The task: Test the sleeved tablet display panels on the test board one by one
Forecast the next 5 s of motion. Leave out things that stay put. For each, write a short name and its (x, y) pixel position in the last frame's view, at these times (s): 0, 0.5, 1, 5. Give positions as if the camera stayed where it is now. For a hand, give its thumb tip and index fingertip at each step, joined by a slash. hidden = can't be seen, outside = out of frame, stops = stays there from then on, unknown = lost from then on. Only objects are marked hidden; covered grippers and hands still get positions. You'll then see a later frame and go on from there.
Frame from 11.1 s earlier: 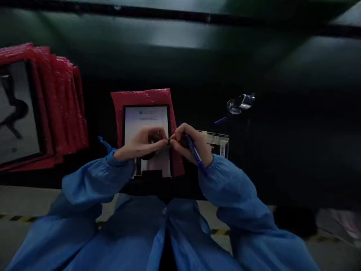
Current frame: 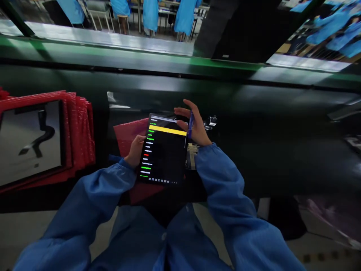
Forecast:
blue pen-like tool: (191, 125) (204, 128) (181, 188) (183, 184)
right hand: (174, 124)/(181, 101) (193, 117)/(190, 111) (166, 176)/(164, 175) (169, 169)/(169, 170)

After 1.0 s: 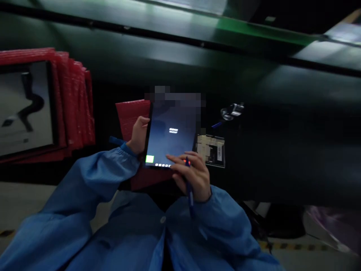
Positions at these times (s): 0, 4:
blue pen-like tool: (189, 187) (190, 179)
right hand: (172, 171)/(169, 169) (175, 161)/(175, 162)

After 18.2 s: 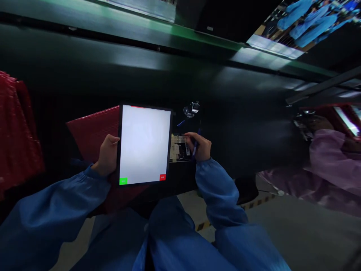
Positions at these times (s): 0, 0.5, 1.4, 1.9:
tablet display panel: hidden hidden (132, 191) (122, 178)
blue pen-like tool: (196, 146) (191, 146) (193, 151) (183, 127)
right hand: (187, 136)/(184, 135) (183, 137)/(179, 136) (164, 144)/(162, 138) (163, 125)/(168, 115)

